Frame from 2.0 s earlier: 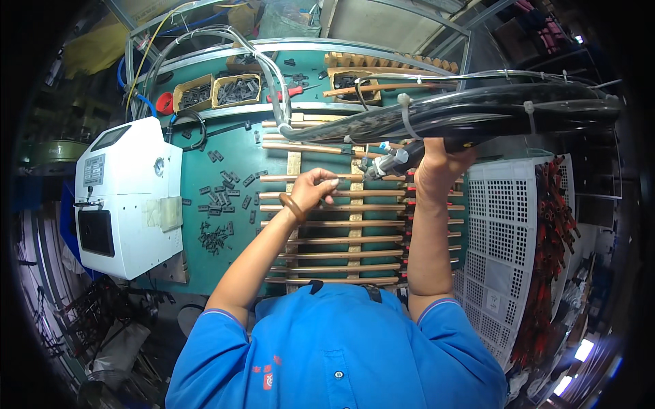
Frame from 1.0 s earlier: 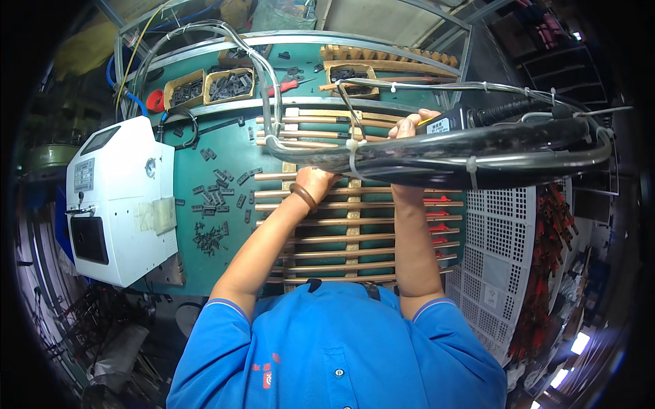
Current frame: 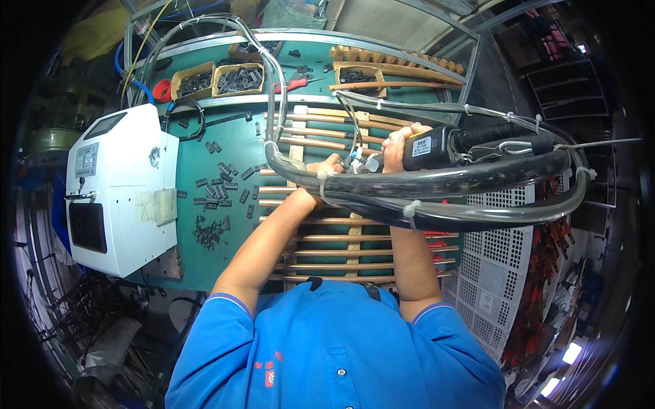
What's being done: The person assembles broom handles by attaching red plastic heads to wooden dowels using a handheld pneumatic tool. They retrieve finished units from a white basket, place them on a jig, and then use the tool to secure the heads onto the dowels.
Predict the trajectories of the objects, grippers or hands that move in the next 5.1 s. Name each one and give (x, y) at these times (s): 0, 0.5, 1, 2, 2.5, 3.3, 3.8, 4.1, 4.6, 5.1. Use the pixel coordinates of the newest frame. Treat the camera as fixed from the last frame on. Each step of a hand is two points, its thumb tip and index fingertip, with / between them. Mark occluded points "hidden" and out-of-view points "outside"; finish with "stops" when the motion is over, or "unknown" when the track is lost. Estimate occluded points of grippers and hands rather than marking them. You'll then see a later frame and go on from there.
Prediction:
black pneumatic screwdriver: (422, 150) (419, 146) (417, 133) (422, 157) (419, 130) (411, 131) (403, 145) (407, 132) (396, 132) (402, 136)
left hand: (341, 172)/(339, 170) (349, 174)/(349, 169) (342, 157)/(343, 144) (347, 174)/(343, 167) (349, 172)/(348, 148) (346, 174)/(339, 171) stops
right hand: (403, 141)/(413, 125) (416, 165)/(404, 136) (376, 143)/(390, 128) (409, 139)/(429, 128) (380, 143)/(396, 130) (375, 140)/(393, 123) (375, 134)/(392, 124) (374, 125)/(384, 115) (366, 122)/(379, 112) (402, 127)/(396, 102)

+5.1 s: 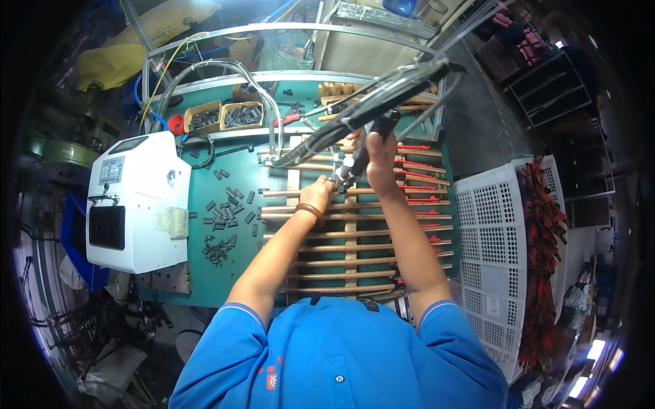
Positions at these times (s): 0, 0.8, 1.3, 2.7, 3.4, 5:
black pneumatic screwdriver: (370, 143) (385, 149) (386, 146) (392, 143) (388, 145) (384, 148)
right hand: (368, 134)/(363, 117) (388, 149)/(390, 124) (360, 134)/(372, 128) (365, 136)/(378, 122) (360, 135)/(372, 125) (397, 148)/(383, 127)

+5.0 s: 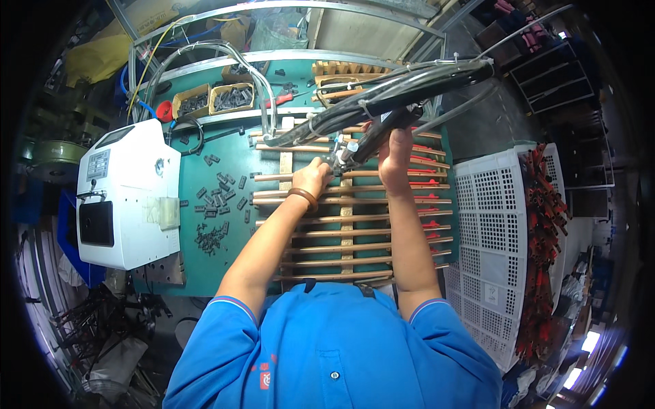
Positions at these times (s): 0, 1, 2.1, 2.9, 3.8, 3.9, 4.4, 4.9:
black pneumatic screwdriver: (383, 129) (398, 124) (375, 133) (425, 132) (421, 151) (421, 152) (418, 148) (416, 139)
small black plastic clip: hidden hidden hidden hidden (335, 205) (336, 206) (324, 190) (323, 187)
left hand: (331, 176)/(327, 173) (334, 175)/(329, 156) (332, 177)/(326, 174) (314, 190)/(319, 180) (336, 206)/(335, 192) (336, 206)/(337, 193) (326, 186)/(322, 185) (317, 184)/(320, 181)
right hand: (397, 129)/(381, 106) (361, 140)/(368, 135) (355, 124)/(368, 112) (410, 111)/(422, 91) (402, 132)/(418, 112) (402, 133)/(419, 113) (402, 131)/(418, 112) (402, 122)/(416, 102)

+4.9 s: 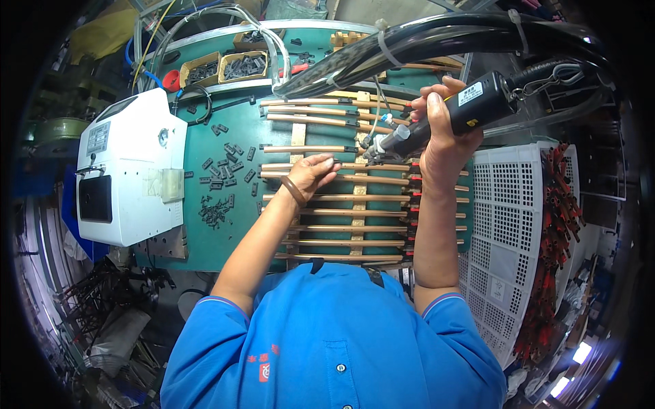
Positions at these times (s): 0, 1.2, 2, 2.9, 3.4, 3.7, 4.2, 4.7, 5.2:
black pneumatic screwdriver: (444, 120) (428, 123) (416, 136) (405, 151) (397, 158) (393, 162) (403, 150) (403, 142) (466, 115)
left hand: (331, 159)/(333, 156) (344, 171)/(346, 164) (345, 170)/(344, 164) (346, 169)/(345, 162) (347, 165)/(345, 152) (346, 168)/(342, 160) (347, 169)/(343, 162) (348, 168)/(343, 162) (339, 158)/(335, 144)
right hand: (430, 99)/(448, 79) (411, 103)/(431, 86) (392, 121)/(413, 103) (383, 128)/(396, 136) (367, 147)/(384, 134) (373, 140)/(382, 137) (378, 134)/(391, 132) (376, 127)/(387, 121) (460, 82)/(469, 71)

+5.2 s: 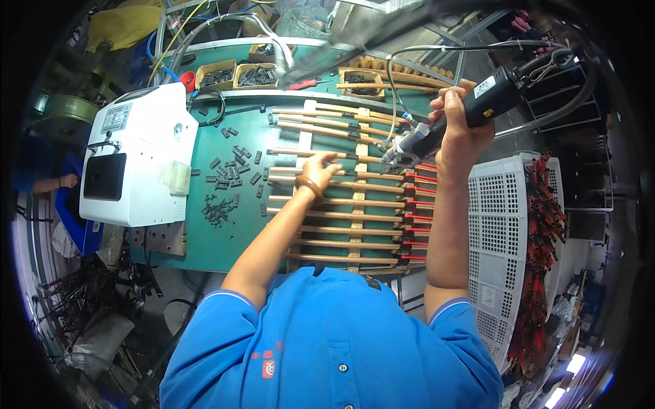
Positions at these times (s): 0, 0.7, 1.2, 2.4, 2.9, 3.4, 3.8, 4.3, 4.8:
black pneumatic screwdriver: (456, 119) (447, 146) (445, 142) (431, 143) (439, 152) (441, 153) (442, 148) (434, 148) (427, 146)
small black plastic clip: hidden hidden hidden hidden (301, 204) (327, 201) (332, 194) (349, 186) (348, 183)
left hand: (340, 168)/(337, 155) (337, 196)/(343, 196) (338, 196)/(342, 188) (212, 189)/(213, 186) (296, 197)/(303, 185) (332, 205)/(334, 195) (330, 191)/(335, 183) (346, 191)/(346, 183) (348, 189)/(346, 184)
right hand: (452, 93)/(459, 85) (438, 126)/(450, 113) (436, 124)/(447, 111) (418, 126)/(430, 110) (425, 135)/(437, 119) (428, 136)/(440, 121) (430, 130)/(443, 117) (419, 133)/(433, 120) (415, 132)/(428, 116)

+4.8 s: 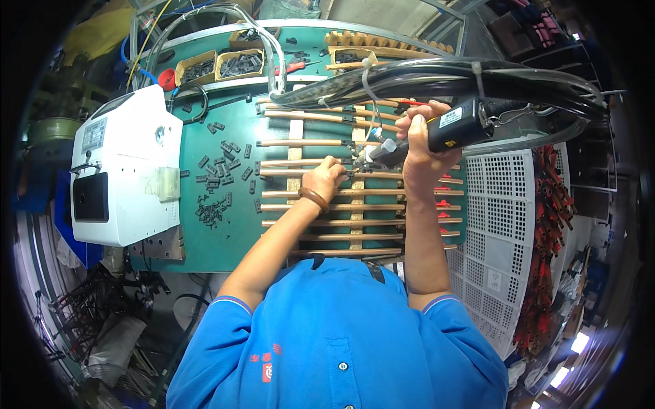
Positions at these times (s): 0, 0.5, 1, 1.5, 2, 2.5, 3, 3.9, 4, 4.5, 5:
black pneumatic screwdriver: (430, 135) (421, 138) (411, 142) (407, 146) (400, 153) (402, 144) (469, 118) (449, 157) (448, 158) (438, 164) (427, 164)
left hand: (345, 176)/(343, 172) (346, 175)/(343, 172) (347, 175)/(344, 171) (345, 176)/(342, 170) (344, 176)/(342, 170) (344, 175)/(341, 168) (312, 182)/(308, 164) (336, 193)/(338, 184) (336, 192)/(339, 182) (343, 194)/(346, 192) (345, 193)/(347, 188)
right hand: (415, 119)/(430, 100) (406, 122)/(424, 106) (397, 125)/(412, 115) (394, 128)/(404, 122) (380, 137)/(396, 131) (377, 124)/(389, 116) (457, 91)/(467, 77) (437, 138)/(454, 122) (436, 138)/(453, 122) (424, 149)/(440, 131) (412, 147)/(432, 130)

